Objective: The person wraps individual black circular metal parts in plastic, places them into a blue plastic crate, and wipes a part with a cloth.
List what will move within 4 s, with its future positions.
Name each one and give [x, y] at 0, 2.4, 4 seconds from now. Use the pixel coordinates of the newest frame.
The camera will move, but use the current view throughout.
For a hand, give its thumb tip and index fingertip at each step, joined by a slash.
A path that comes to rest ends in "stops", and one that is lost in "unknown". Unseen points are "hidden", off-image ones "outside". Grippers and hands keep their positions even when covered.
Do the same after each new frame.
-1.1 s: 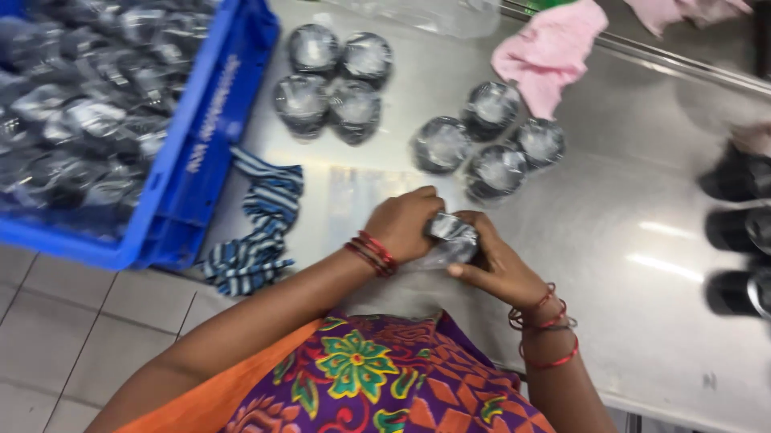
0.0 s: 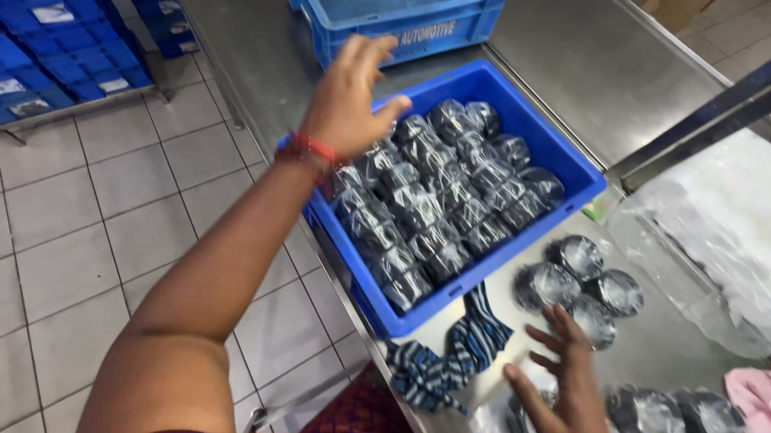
light blue plastic crate: [404, 26] [240, 120] [457, 208]
left hand: [405, 107]/[388, 49] [132, 230]/[131, 212] [368, 123]/[346, 113]
right hand: [508, 369]/[556, 313] [425, 168]/[414, 150] [455, 337]/[523, 268]

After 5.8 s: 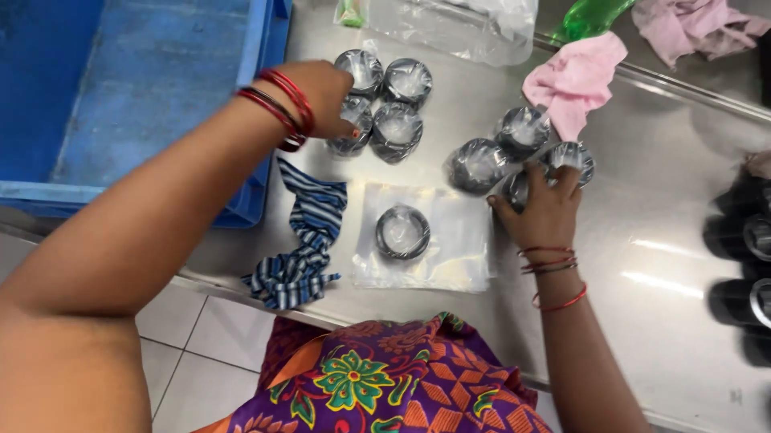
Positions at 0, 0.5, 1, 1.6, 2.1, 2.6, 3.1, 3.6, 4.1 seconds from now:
light blue plastic crate: [139, 96] [139, 96] [139, 96] [139, 96] [96, 155] [61, 77] [2, 103] outside [24, 92]
blue striped cloth: [301, 241] [301, 241] [301, 241] [301, 241] [371, 137] [146, 159] outside [59, 24] outside
plastic-wrapped black part: [349, 124] [363, 117] [353, 129] [348, 140] stops
plastic-wrapped black part: [525, 189] [536, 164] [480, 158] [494, 158] stops
left hand: [352, 137]/[333, 96] [366, 150]/[351, 96] [377, 156]/[358, 97] [223, 150]/[147, 96] [54, 202]/[13, 209] outside outside outside outside
right hand: [493, 202]/[528, 166] [507, 176]/[540, 139] [461, 188]/[465, 131] [329, 257]/[330, 185] [381, 133]/[366, 101] [149, 178]/[108, 145] [116, 39]/[84, 13] [103, 72]/[59, 63] [203, 26]/[208, 16]

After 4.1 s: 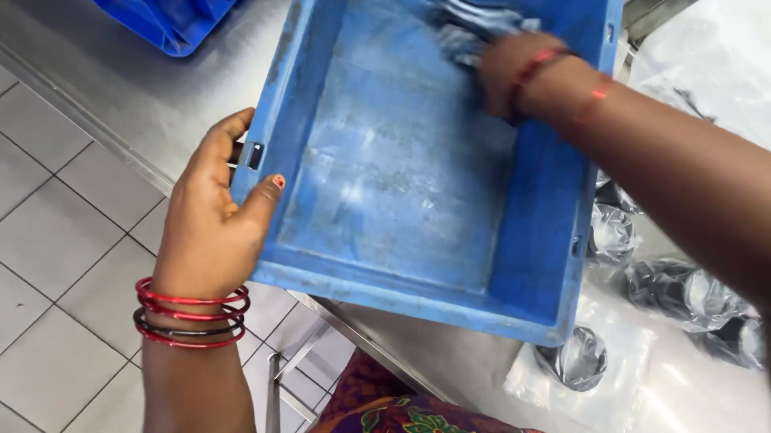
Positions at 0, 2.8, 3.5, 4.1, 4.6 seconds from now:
light blue plastic crate: [422, 162] [382, 305] [440, 198] [447, 183] [457, 196]
blue striped cloth: [479, 30] [745, 268] outside outside outside
left hand: [281, 180]/[255, 115] [326, 432]/[214, 422] [459, 338]/[402, 297] [395, 308]/[363, 325] [379, 300]/[368, 311]
right hand: [488, 86]/[487, 73] outside outside outside [756, 268]/outside

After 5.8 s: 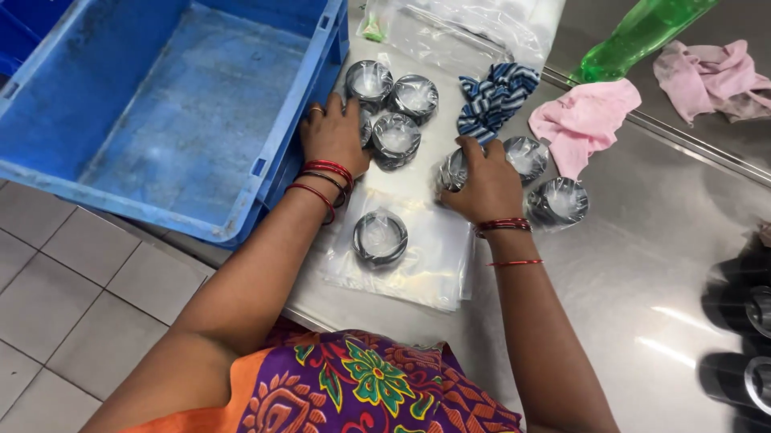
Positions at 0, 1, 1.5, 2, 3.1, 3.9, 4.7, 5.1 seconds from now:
plastic-wrapped black part: [367, 82] [367, 82] [367, 82] [367, 82] [367, 82] [367, 82] [364, 115] [374, 136]
plastic-wrapped black part: [355, 126] [396, 134] [410, 151] [124, 127] [16, 161] hidden hidden hidden
plastic-wrapped black part: [394, 138] [419, 154] [431, 162] [129, 140] [40, 169] [43, 195] stops
plastic-wrapped black part: [452, 177] [452, 177] [470, 166] [154, 142] [81, 179] [95, 202] stops
plastic-wrapped black part: [464, 166] [470, 163] [495, 161] [222, 128] [126, 186] [131, 211] stops
plastic-wrapped black part: [524, 158] [524, 158] [524, 158] [524, 158] [524, 158] [524, 158] [511, 169] [449, 173]
plastic-wrapped black part: [558, 202] [558, 202] [558, 202] [558, 202] hidden [563, 207] [526, 158] [478, 169]
left hand: [367, 157]/[352, 103] [409, 158]/[415, 108] [438, 171]/[414, 134] [190, 123]/[193, 72] [137, 123]/[156, 122] [189, 116]/[197, 80] [355, 151]/[377, 98] [390, 160]/[394, 103]
right hand: [445, 199]/[461, 138] [442, 200]/[464, 122] [461, 178]/[485, 136] [285, 125]/[298, 61] [148, 222]/[168, 155] [526, 224]/[575, 186] [494, 191]/[535, 137] [439, 188]/[475, 144]

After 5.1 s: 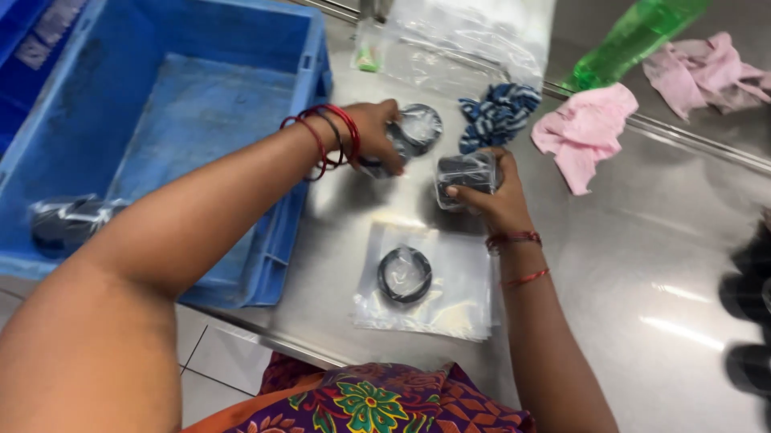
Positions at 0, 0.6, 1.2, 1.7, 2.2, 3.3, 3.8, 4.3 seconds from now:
light blue plastic crate: [169, 144] [169, 144] [169, 144] [169, 144] [245, 149] [260, 156] stops
plastic-wrapped black part: [381, 154] [154, 227] [176, 247] [197, 250] [197, 250] [197, 250] hidden hidden
plastic-wrapped black part: [417, 127] [417, 127] [417, 127] [403, 124] [268, 80] [170, 172] hidden hidden
plastic-wrapped black part: [453, 183] [200, 223] [199, 258] [226, 256] [226, 256] [226, 256] hidden hidden
plastic-wrapped black part: [479, 177] [235, 218] [221, 264] [251, 260] [251, 260] [251, 260] hidden hidden
left hand: [398, 175]/[396, 123] [169, 278]/[215, 171] [178, 283]/[220, 230] [74, 201]/[52, 152] outside unknown
right hand: [446, 198]/[475, 155] [202, 267]/[188, 176] [190, 274]/[183, 222] [388, 143]/[404, 95] [268, 90]/[289, 43] [250, 218]/[208, 192] [605, 347]/[593, 329] [727, 294]/[715, 277]

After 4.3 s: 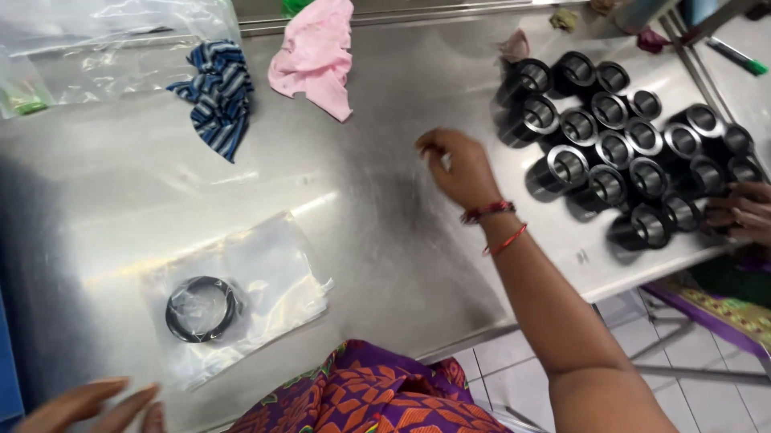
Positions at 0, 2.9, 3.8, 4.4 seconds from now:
small brownish rag: [514, 46] hidden outside outside
left hand: [150, 403]/[146, 385] [237, 362]/[221, 349] [222, 352]/[212, 344] [228, 356]/[218, 346]
right hand: [434, 153]/[420, 145] [468, 19]/[475, 11] outside outside

